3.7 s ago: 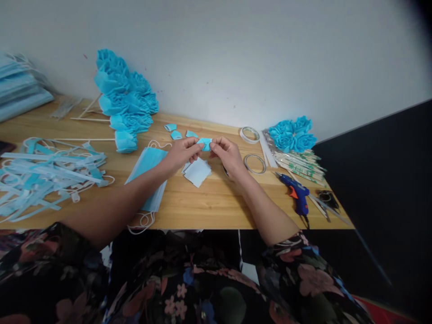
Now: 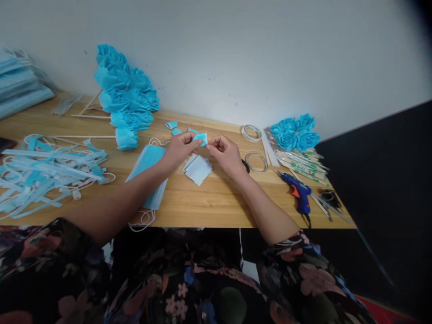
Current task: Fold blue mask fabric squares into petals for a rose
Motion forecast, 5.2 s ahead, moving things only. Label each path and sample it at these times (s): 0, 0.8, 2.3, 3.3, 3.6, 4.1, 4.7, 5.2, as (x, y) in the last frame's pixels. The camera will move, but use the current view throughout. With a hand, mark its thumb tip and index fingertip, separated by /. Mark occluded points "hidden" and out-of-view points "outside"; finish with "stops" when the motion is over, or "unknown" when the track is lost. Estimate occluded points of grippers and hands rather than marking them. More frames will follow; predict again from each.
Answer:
right hand: (206, 146)/(210, 147) (206, 145)/(210, 149) (210, 144)/(207, 143) (208, 144)/(205, 144) (206, 145)/(207, 142) (206, 143)/(207, 137) stops

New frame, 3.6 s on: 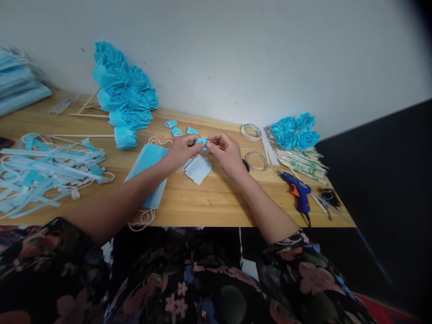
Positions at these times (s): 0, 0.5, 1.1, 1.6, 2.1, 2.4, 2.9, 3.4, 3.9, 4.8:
right hand: (205, 144)/(207, 141) (206, 142)/(207, 136) (205, 144)/(204, 136) (205, 144)/(204, 138) (208, 144)/(206, 144) (211, 143)/(202, 142) (214, 144)/(200, 141) (214, 138)/(206, 127) (207, 142)/(204, 132) (212, 140)/(207, 131)

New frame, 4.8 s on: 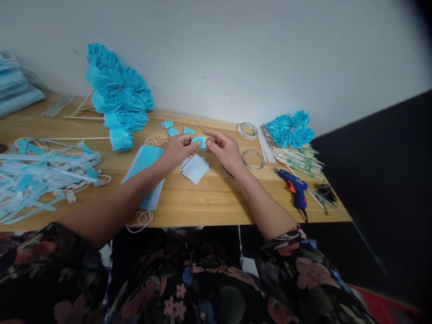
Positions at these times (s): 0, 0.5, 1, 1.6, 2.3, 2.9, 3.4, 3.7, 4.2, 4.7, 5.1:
right hand: (208, 140)/(204, 131) (221, 146)/(217, 145) (221, 145)/(218, 146) (209, 140)/(206, 142) (207, 141)/(203, 145) (207, 143)/(201, 144) (207, 144)/(200, 139) (203, 144)/(200, 134) (205, 142)/(203, 130) (206, 141)/(204, 130) (208, 138)/(206, 130)

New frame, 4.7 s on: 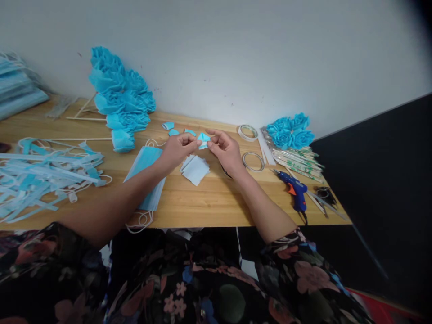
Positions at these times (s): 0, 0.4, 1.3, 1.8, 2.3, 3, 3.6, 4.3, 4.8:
right hand: (206, 143)/(205, 132) (208, 140)/(206, 132) (204, 144)/(203, 132) (205, 145)/(202, 132) (213, 140)/(209, 128) (215, 149)/(213, 151) (216, 144)/(215, 147) (210, 141)/(204, 143) (208, 142)/(204, 144)

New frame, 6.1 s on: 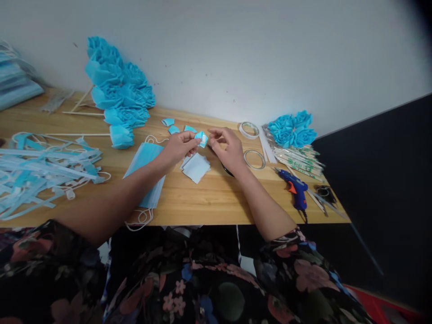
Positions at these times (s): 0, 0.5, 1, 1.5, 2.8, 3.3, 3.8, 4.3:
right hand: (209, 140)/(206, 132) (207, 141)/(204, 144) (208, 139)/(207, 144) (212, 137)/(210, 142) (207, 143)/(201, 144) (206, 140)/(202, 130) (207, 142)/(203, 130) (208, 136)/(208, 128)

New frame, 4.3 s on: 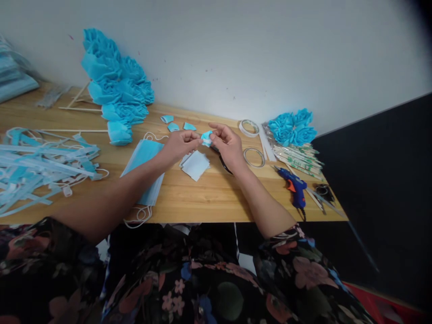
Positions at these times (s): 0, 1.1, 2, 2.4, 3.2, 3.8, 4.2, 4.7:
blue mask fabric petal: (207, 139) (206, 133) (193, 118) (181, 111) (186, 127) (190, 136) (186, 133) (186, 133)
left hand: (203, 142)/(199, 144) (202, 136)/(196, 141) (190, 124)/(188, 126) (175, 119)/(179, 115) (184, 139)/(192, 140) (181, 136)/(189, 140) (171, 129)/(180, 129) (168, 128)/(178, 121)
right hand: (208, 134)/(207, 125) (204, 138)/(203, 126) (213, 130)/(209, 124) (214, 128)/(211, 124) (213, 136)/(206, 129) (213, 137)/(206, 132) stops

